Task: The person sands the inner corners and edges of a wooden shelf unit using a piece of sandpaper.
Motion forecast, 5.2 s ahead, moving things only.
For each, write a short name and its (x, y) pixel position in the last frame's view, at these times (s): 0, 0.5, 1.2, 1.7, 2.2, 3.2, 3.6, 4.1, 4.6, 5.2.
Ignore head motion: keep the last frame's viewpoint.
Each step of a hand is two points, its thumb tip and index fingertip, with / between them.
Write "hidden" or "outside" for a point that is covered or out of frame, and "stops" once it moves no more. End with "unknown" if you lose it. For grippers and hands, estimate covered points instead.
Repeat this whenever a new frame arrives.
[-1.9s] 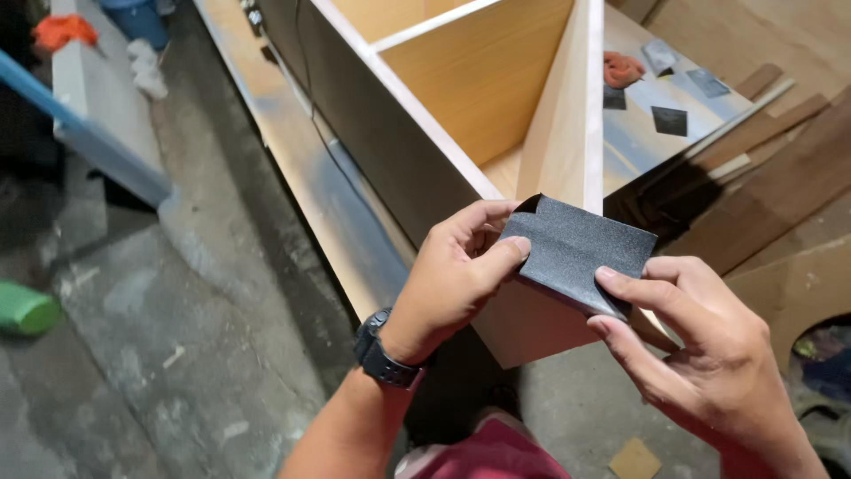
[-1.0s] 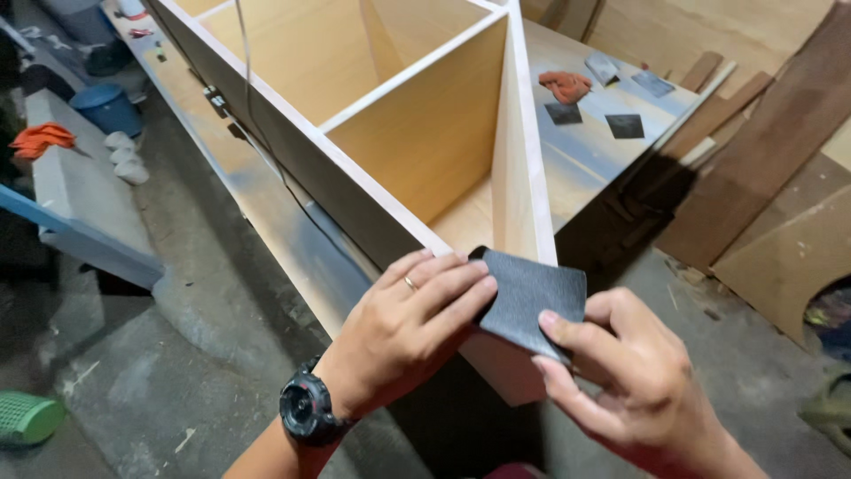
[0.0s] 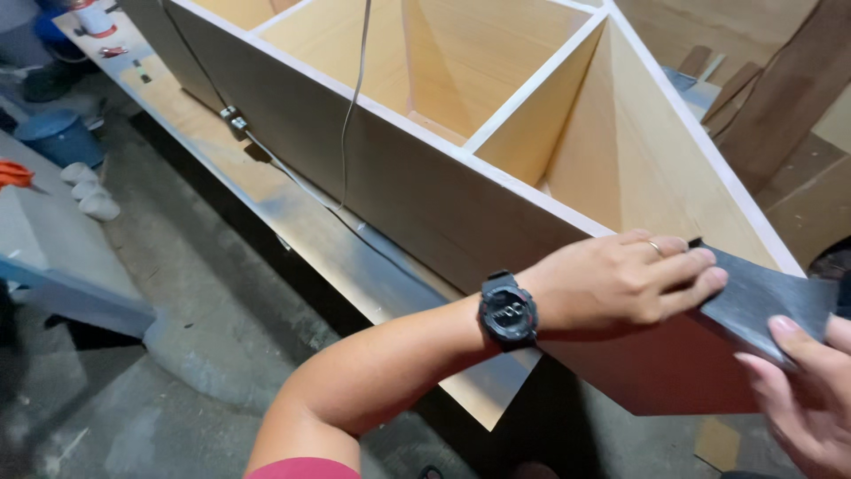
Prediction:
folded dark gray sandpaper: (761, 306) (695, 260) (712, 268) (646, 236) (605, 218) outside (839, 331) (820, 319) (823, 329) outside
left hand: (681, 283)/(716, 273) (625, 251)/(665, 239) (657, 265)/(684, 249) (583, 236)/(623, 218) (546, 220)/(589, 202) (844, 379)/outside (778, 333)/(809, 312) (767, 328)/(809, 303) (755, 345)/(808, 316) (779, 364)/(844, 335)
right hand: (747, 360)/(773, 325) (681, 320)/(706, 288) (710, 332)/(724, 299) (646, 290)/(674, 278) (615, 287)/(628, 253) outside (840, 406)/outside (834, 394)/(846, 357) outside outside

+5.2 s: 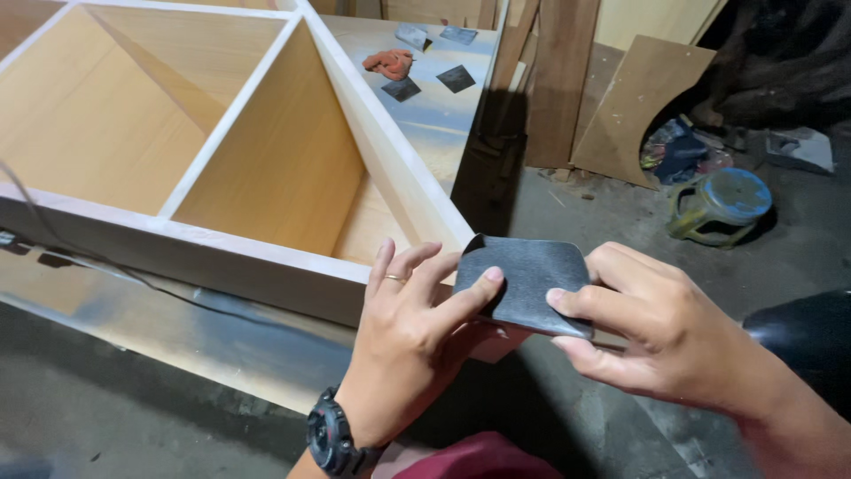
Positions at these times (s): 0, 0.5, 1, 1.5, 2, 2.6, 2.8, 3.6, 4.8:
folded dark gray sandpaper: (524, 282) (457, 258) (442, 259) (409, 250) (389, 246) (433, 272) (400, 251) (409, 256) (485, 275)
left hand: (476, 314)/(494, 275) (436, 292)/(437, 256) (423, 291)/(424, 258) (397, 285)/(401, 255) (372, 281)/(381, 249) (404, 306)/(412, 270) (378, 284)/(383, 249) (393, 295)/(399, 259) (464, 316)/(464, 278)
right hand: (554, 336)/(552, 302) (474, 314)/(495, 287) (454, 305)/(495, 294) (427, 304)/(469, 296) (408, 304)/(404, 271) (442, 329)/(434, 289) (413, 309)/(405, 269) (431, 313)/(426, 280) (503, 328)/(488, 294)

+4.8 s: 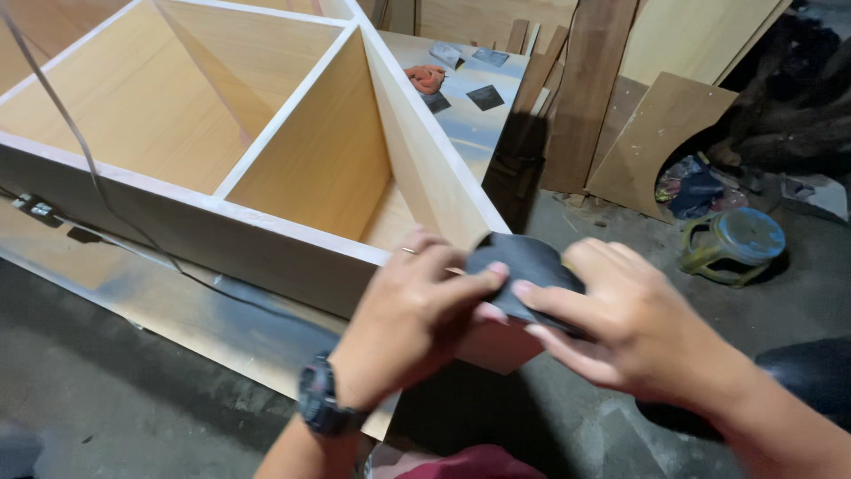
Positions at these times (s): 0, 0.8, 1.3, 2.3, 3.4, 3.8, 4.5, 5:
folded dark gray sandpaper: (524, 275) (539, 276) (499, 264) (476, 267) (508, 267) (526, 273) (452, 256) (432, 247)
left hand: (502, 312)/(506, 276) (509, 313)/(516, 275) (487, 303)/(491, 267) (471, 303)/(474, 271) (487, 308)/(495, 270) (504, 311)/(510, 275) (440, 291)/(450, 257) (415, 280)/(419, 254)
right hand: (535, 329)/(524, 295) (540, 328)/(530, 295) (514, 314)/(510, 291) (493, 309)/(496, 291) (508, 312)/(518, 293) (527, 320)/(539, 301) (459, 304)/(479, 284) (440, 293)/(464, 284)

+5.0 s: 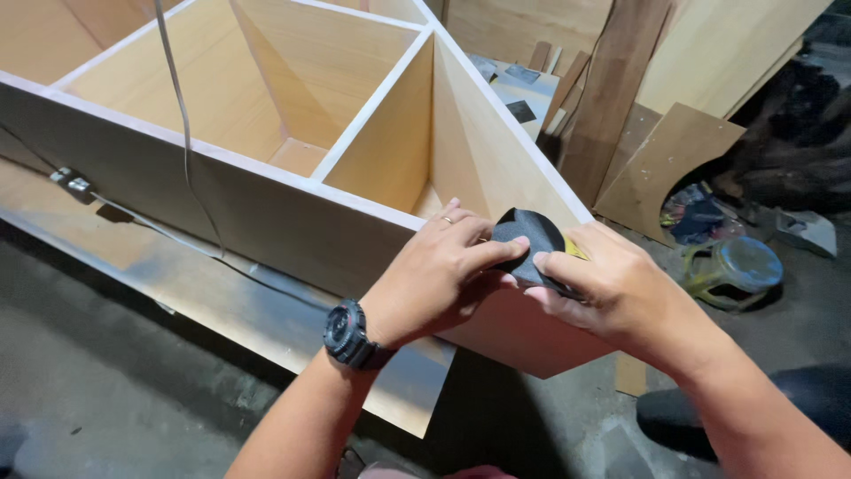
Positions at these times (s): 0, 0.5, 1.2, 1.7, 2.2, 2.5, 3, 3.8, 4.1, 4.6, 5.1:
folded dark gray sandpaper: (532, 245) (405, 197) (402, 198) (404, 199) (413, 207) (480, 225) (455, 217) (470, 227) (369, 193) (430, 213) (493, 237)
left hand: (515, 275)/(523, 250) (387, 226)/(398, 206) (382, 228)/(389, 204) (384, 226)/(390, 202) (390, 240)/(401, 212) (433, 230)/(465, 216) (412, 233)/(442, 214) (434, 251)/(452, 218) (349, 229)/(367, 194) (382, 252)/(418, 209) (454, 256)/(469, 223)
right hand: (533, 290)/(559, 283) (412, 247)/(420, 231) (395, 240)/(411, 228) (401, 242)/(409, 223) (409, 250)/(421, 237) (477, 266)/(483, 252) (452, 259)/(461, 244) (469, 272)/(471, 246) (368, 234)/(380, 214) (423, 260)/(430, 230) (485, 286)/(489, 253)

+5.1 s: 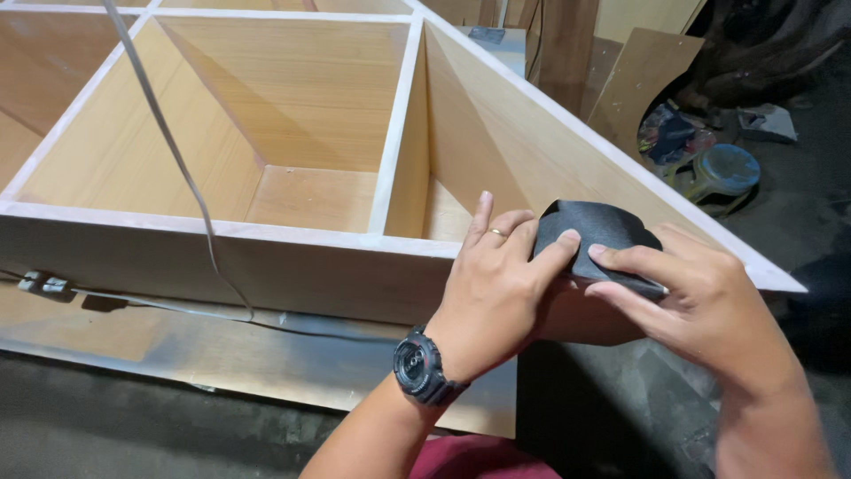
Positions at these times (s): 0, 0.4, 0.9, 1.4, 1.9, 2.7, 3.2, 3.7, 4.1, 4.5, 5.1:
folded dark gray sandpaper: (592, 241) (426, 224) (443, 218) (562, 231) (544, 237) (482, 230) (409, 224) (373, 216) (369, 209) (369, 209) (375, 202)
left hand: (556, 272)/(566, 234) (406, 269)/(423, 229) (420, 262)/(439, 222) (515, 252)/(536, 227) (514, 284)/(524, 238) (442, 279)/(463, 228) (400, 263)/(400, 224) (366, 246)/(366, 214) (365, 247)/(366, 212) (365, 244)/(368, 211) (373, 248)/(377, 211)
right hand: (591, 292)/(587, 257) (442, 270)/(445, 242) (456, 267)/(460, 241) (562, 280)/(558, 249) (548, 294)/(541, 258) (484, 273)/(485, 246) (411, 264)/(419, 246) (372, 248)/(392, 241) (374, 252)/(381, 235) (378, 254)/(388, 234) (392, 250)/(389, 227)

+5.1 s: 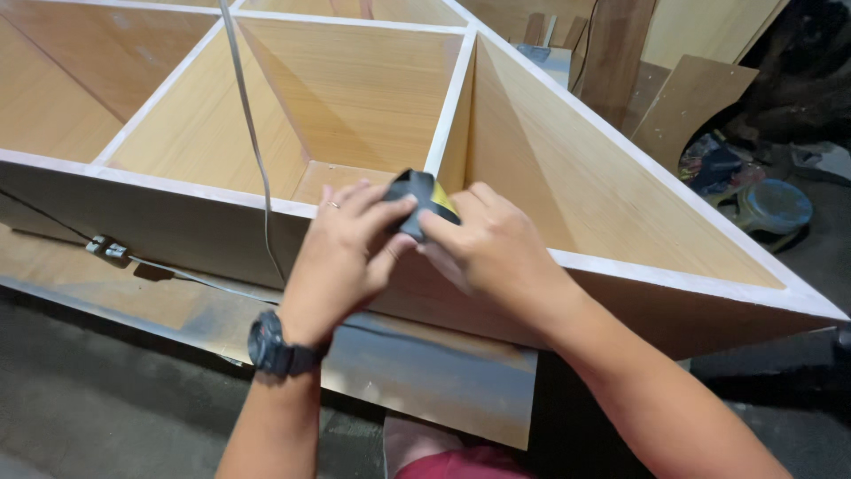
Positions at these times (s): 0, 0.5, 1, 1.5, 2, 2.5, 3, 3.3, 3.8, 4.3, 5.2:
folded dark gray sandpaper: (419, 202) (432, 219) (430, 213) (430, 205) (441, 155) (503, 48) (518, 45) (527, 43) (517, 45) (512, 54) (501, 175)
left hand: (412, 245)/(419, 211) (421, 257)/(428, 221) (420, 251)/(427, 219) (411, 249)/(424, 203) (243, 109)/(258, 120) (398, 83)/(406, 66) (444, 72)/(470, 45) (447, 56)/(469, 44) (443, 47)/(471, 38) (422, 67)/(442, 59) (218, 176)/(228, 173)
right hand: (430, 248)/(430, 226) (435, 259)/(439, 242) (433, 254)/(438, 234) (437, 250)/(436, 230) (439, 194)/(452, 183) (502, 87)/(513, 74) (518, 80)/(530, 68) (526, 74)/(535, 63) (518, 73)/(528, 64) (509, 82)/(523, 74) (493, 205)/(507, 184)

